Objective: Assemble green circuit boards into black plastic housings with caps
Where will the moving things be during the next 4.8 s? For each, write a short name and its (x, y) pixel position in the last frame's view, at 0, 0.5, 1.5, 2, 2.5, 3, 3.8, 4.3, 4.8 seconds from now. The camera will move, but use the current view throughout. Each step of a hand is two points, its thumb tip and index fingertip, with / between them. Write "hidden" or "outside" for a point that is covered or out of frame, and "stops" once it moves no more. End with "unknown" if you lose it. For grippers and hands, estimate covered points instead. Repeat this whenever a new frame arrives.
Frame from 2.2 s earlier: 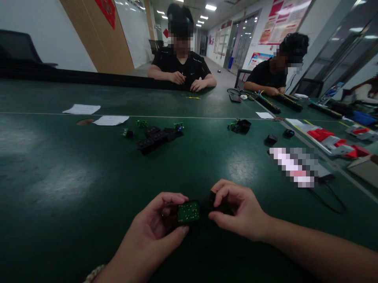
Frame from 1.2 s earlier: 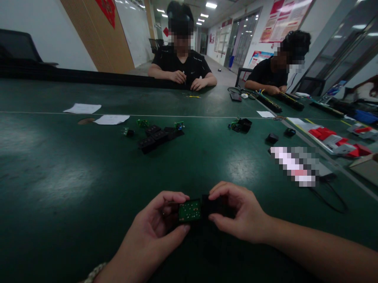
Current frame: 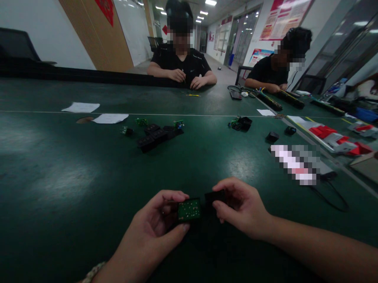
black plastic cap: (214, 197) (218, 199) (215, 207) (210, 204) (211, 203) (211, 203) (212, 199) (225, 192) (227, 192)
right hand: (212, 208)/(212, 193) (216, 208)/(217, 192) (213, 220)/(221, 210) (212, 219)/(212, 201) (213, 217)/(212, 197) (211, 221)/(213, 197) (214, 201)/(216, 196) (218, 200)/(220, 193) (217, 204)/(222, 197)

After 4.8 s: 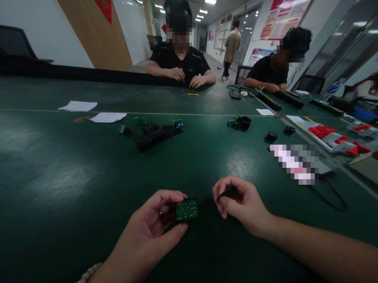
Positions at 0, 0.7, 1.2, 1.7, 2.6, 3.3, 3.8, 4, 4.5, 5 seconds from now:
black plastic cap: (226, 192) (220, 186) (214, 188) (213, 191) (212, 193) (212, 198) stops
right hand: (215, 204)/(220, 197) (219, 188)/(210, 185) (214, 194)/(212, 176) (214, 203)/(208, 177) (216, 190)/(205, 176) (214, 194)/(205, 187) (212, 197)/(208, 187) (212, 196)/(210, 190) (213, 195)/(208, 188) (213, 196)/(208, 188)

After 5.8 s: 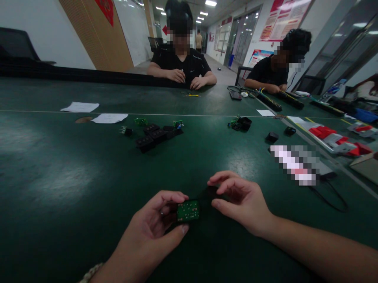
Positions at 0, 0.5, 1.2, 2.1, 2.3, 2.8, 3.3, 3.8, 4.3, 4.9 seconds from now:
black plastic cap: (211, 194) (212, 193) (210, 201) (204, 208) (204, 210) (218, 202) (219, 200) (219, 200) (220, 199) (220, 197)
right hand: (213, 207)/(218, 198) (214, 209)/(214, 209) (212, 215)/(213, 212) (208, 221)/(205, 209) (208, 224)/(203, 211) (215, 224)/(214, 195) (216, 225)/(220, 192) (215, 225)/(218, 193) (214, 221)/(217, 191) (216, 217)/(215, 190)

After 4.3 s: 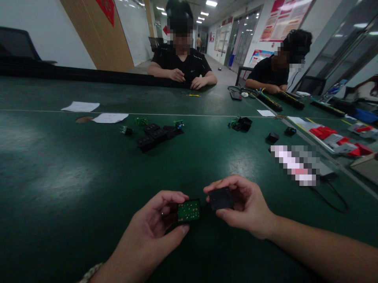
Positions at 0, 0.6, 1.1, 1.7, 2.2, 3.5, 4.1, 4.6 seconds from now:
black housing with green circuit board: (189, 211) (189, 211) (189, 211) (188, 212) (188, 211) (190, 215) (193, 218) (194, 219)
black plastic cap: (220, 199) (221, 197) (216, 199) (210, 206) (208, 209) (206, 212) (198, 217) (198, 218)
left hand: (187, 224)/(185, 204) (186, 224)/(185, 204) (187, 224)/(185, 204) (187, 225)/(185, 205) (187, 225)/(185, 205) (190, 229)/(190, 206) (190, 233)/(194, 209) (191, 233)/(194, 209)
right hand: (215, 221)/(217, 191) (216, 217)/(215, 190) (219, 213)/(212, 191) (215, 220)/(206, 195) (212, 224)/(203, 201) (211, 225)/(201, 200) (205, 230)/(192, 207) (204, 230)/(193, 207)

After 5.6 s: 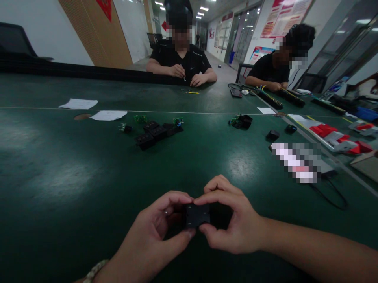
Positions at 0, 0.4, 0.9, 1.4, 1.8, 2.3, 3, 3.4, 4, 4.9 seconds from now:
black plastic cap: (199, 215) (197, 216) (198, 216) (198, 216) (200, 214) (197, 216) (198, 215) (199, 216) (211, 178) (176, 136)
right hand: (204, 227)/(192, 205) (203, 228)/(192, 207) (203, 226)/(192, 206) (205, 227)/(193, 206) (206, 227)/(196, 204) (204, 228)/(193, 206) (204, 227)/(193, 205) (205, 229)/(193, 205) (213, 188)/(212, 177) (173, 138)/(174, 133)

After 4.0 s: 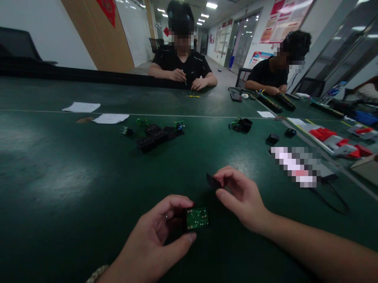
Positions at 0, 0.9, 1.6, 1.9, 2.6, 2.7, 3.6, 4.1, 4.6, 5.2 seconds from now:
black plastic cap: (213, 182) (178, 139) (180, 135) stops
black plastic cap: (172, 135) (172, 135) (167, 136) (179, 156) (210, 188) (212, 190) (209, 197) (204, 202) (209, 186) (209, 178)
right hand: (216, 191)/(214, 180) (175, 141)/(176, 136) (168, 139)/(165, 138) (178, 160)/(175, 151) (210, 196)/(212, 182) (210, 201)/(211, 189) (212, 217)/(217, 202) (209, 213)/(210, 208) (209, 195)/(211, 188) (214, 181)/(210, 177)

